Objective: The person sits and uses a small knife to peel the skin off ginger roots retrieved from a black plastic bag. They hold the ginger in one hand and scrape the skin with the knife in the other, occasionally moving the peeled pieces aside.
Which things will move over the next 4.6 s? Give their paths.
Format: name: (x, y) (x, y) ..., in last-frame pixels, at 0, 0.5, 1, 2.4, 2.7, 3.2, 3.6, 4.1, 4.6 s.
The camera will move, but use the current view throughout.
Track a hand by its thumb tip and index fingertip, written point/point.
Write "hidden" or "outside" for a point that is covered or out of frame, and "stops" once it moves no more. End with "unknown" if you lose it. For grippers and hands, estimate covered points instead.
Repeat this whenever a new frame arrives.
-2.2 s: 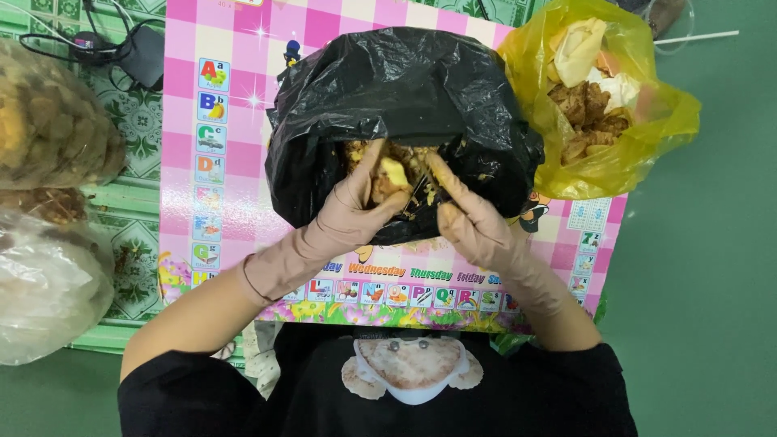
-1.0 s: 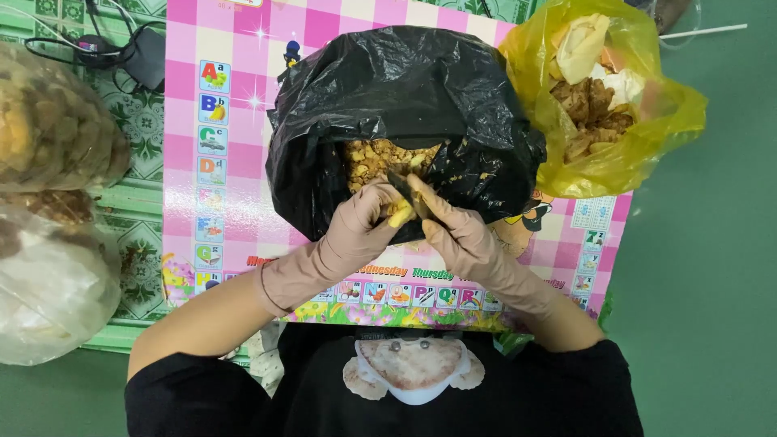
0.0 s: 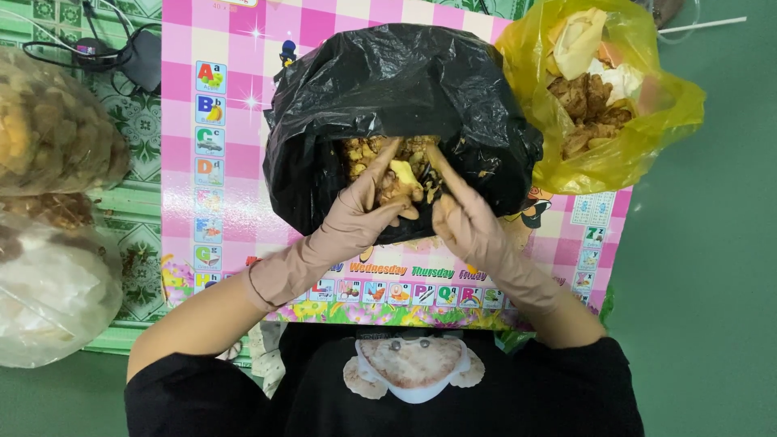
small knife with yellow handle: (443, 194) (428, 201) (447, 188) (430, 204) (427, 202) (444, 185) (424, 203) (449, 189) (446, 195)
left hand: (405, 202)/(395, 148) (418, 215)/(414, 183) (409, 201)/(409, 149) (412, 208)/(414, 177) (413, 211)/(413, 187) (411, 199)/(413, 164) (415, 212)/(409, 191) (406, 198)/(402, 152) (406, 189)/(403, 175)
right hand: (443, 202)/(436, 159) (421, 209)/(421, 160) (457, 190)/(452, 146) (424, 210)/(415, 166) (425, 209)/(415, 176) (438, 196)/(426, 153) (427, 211)/(418, 160) (431, 208)/(431, 141) (432, 212)/(427, 161)

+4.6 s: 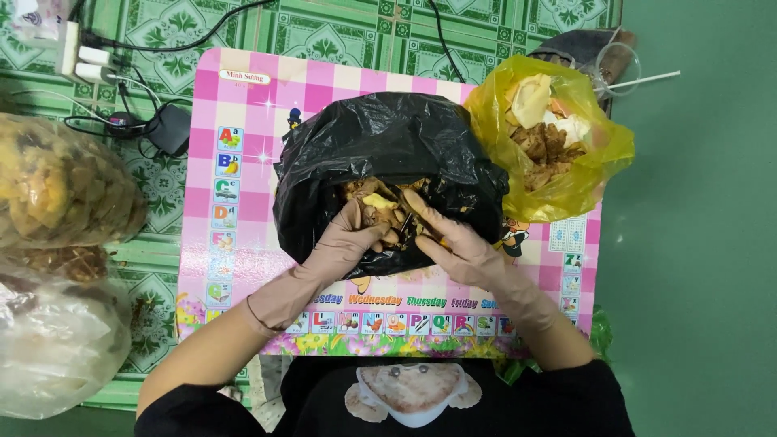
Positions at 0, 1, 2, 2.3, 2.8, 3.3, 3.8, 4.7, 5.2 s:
small knife with yellow handle: (427, 226) (435, 218) (444, 224) (444, 224) (443, 221) (421, 221) (416, 228) (415, 215) (420, 216)
left hand: (394, 223)/(391, 211) (386, 228)/(383, 203) (380, 207)/(389, 202) (367, 198)/(395, 194) (380, 222)/(381, 189) (393, 235)/(399, 198) (384, 231)/(389, 200) (376, 239)/(389, 196) (376, 228)/(393, 206)
right hand: (417, 241)/(409, 198) (427, 226)/(421, 192) (436, 213)/(421, 193) (437, 211)/(424, 190) (436, 214)/(425, 191) (426, 240)/(427, 239) (421, 232)/(433, 241) (414, 225)/(434, 234) (420, 236)/(430, 232)

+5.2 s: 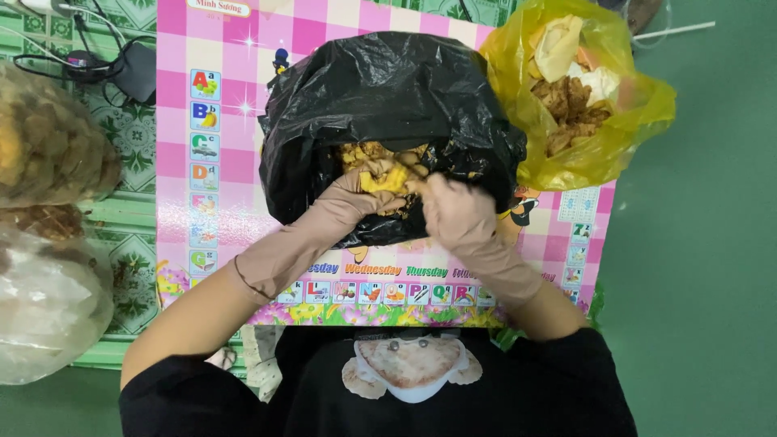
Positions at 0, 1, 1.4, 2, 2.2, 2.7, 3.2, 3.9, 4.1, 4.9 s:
partly peeled ginger root: (384, 180) (385, 188) (384, 186) (383, 188) (383, 187) (383, 181) (385, 182) (388, 188) (387, 188) (373, 196)
small knife with yellow handle: (425, 182) (418, 193) (419, 184) (415, 194) (415, 189) (418, 186) (428, 189) (427, 186) (416, 192) (401, 212)
left hand: (377, 194)/(395, 170) (393, 202)/(388, 183) (385, 203)/(384, 182) (375, 178)/(384, 172) (378, 187)/(386, 173) (394, 198)/(390, 177) (403, 196)/(397, 178) (400, 201)/(402, 173) (400, 198)/(397, 161) (402, 211)/(398, 165)
right hand: (425, 204)/(435, 200) (424, 205)/(426, 199) (424, 202)/(427, 201) (412, 203)/(427, 206) (418, 203)/(431, 206) (421, 201)/(430, 202) (424, 201)/(437, 199) (431, 201)/(439, 199) (424, 208)/(424, 201) (410, 220)/(414, 215)

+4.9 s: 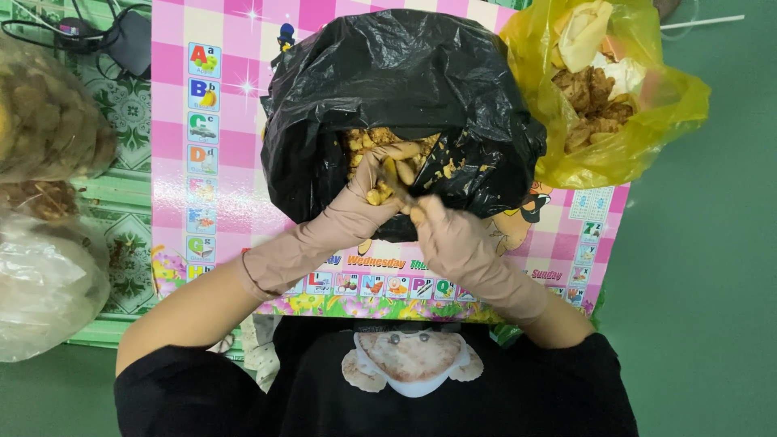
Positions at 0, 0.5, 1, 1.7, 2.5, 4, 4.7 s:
partly peeled ginger root: (382, 187) (383, 196) (387, 206) (386, 199) (393, 206) (394, 201) (394, 208)
small knife with yellow handle: (409, 204) (418, 203) (416, 203) (411, 209) (403, 215) (414, 209) (409, 221)
left hand: (411, 204)/(410, 155) (415, 211)/(406, 164) (418, 233)/(411, 183) (417, 229)/(411, 176) (414, 243)/(407, 185) (416, 240)/(414, 187) (421, 236)/(413, 193)
right hand: (418, 213)/(422, 207) (430, 210)/(433, 218) (426, 215)/(442, 225) (421, 213)/(442, 226) (419, 219)/(437, 231) (427, 212)/(444, 222) (419, 225)/(442, 242)

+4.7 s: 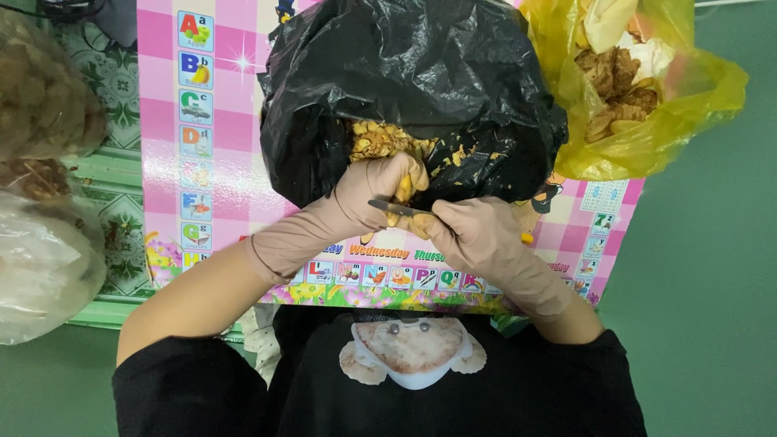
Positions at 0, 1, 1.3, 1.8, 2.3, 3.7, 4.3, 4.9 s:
partly peeled ginger root: (399, 198) (396, 189) (398, 187) (397, 190) (397, 186) (396, 159) (393, 132) (395, 134)
small knife with yellow handle: (415, 212) (416, 204) (416, 199) (425, 211) (445, 173) (474, 168) (463, 191) (469, 175)
left hand: (427, 228)/(420, 183) (413, 208)/(410, 176) (404, 219)/(412, 179) (423, 232)/(414, 175) (436, 221)/(412, 185) (384, 160)/(382, 124) (366, 116)/(367, 135) (364, 132)/(354, 136)
right hand: (426, 217)/(450, 236) (430, 213)/(449, 217) (430, 212)/(450, 210) (442, 208)/(453, 213) (446, 176)/(464, 173) (469, 194)/(466, 138) (460, 203)/(494, 196) (466, 193)/(461, 147)

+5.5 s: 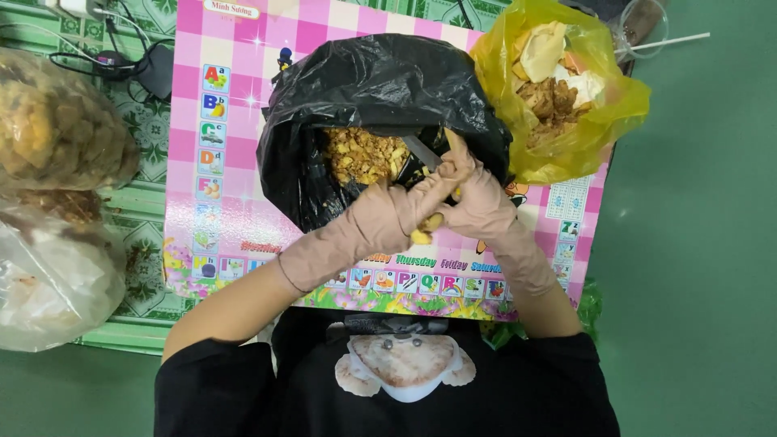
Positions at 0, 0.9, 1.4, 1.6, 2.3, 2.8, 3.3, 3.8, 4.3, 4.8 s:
partly peeled ginger root: (422, 232) (361, 160) (330, 141) (330, 139) (335, 145) (345, 159) (338, 160) (359, 160) (372, 154) (380, 158)
small knife with yellow handle: (435, 164) (444, 161) (438, 158) (439, 156) (447, 164) (426, 174) (417, 167) (431, 168) (420, 163) (425, 172)
left hand: (427, 218)/(457, 169) (394, 175)/(390, 144) (358, 156)/(368, 140) (351, 159)/(359, 156) (348, 164)/(361, 164) (380, 168)/(378, 154) (375, 157)/(368, 128) (375, 163)/(375, 144) (378, 178)/(386, 138) (364, 146)/(379, 141)
right hand: (419, 208)/(436, 140) (421, 179)/(433, 128) (426, 203)/(443, 151) (431, 191)/(440, 147) (444, 160)/(458, 146) (433, 170)/(430, 129) (431, 174)/(432, 139) (435, 174)/(433, 141) (425, 176)/(421, 146) (446, 180)/(440, 158)

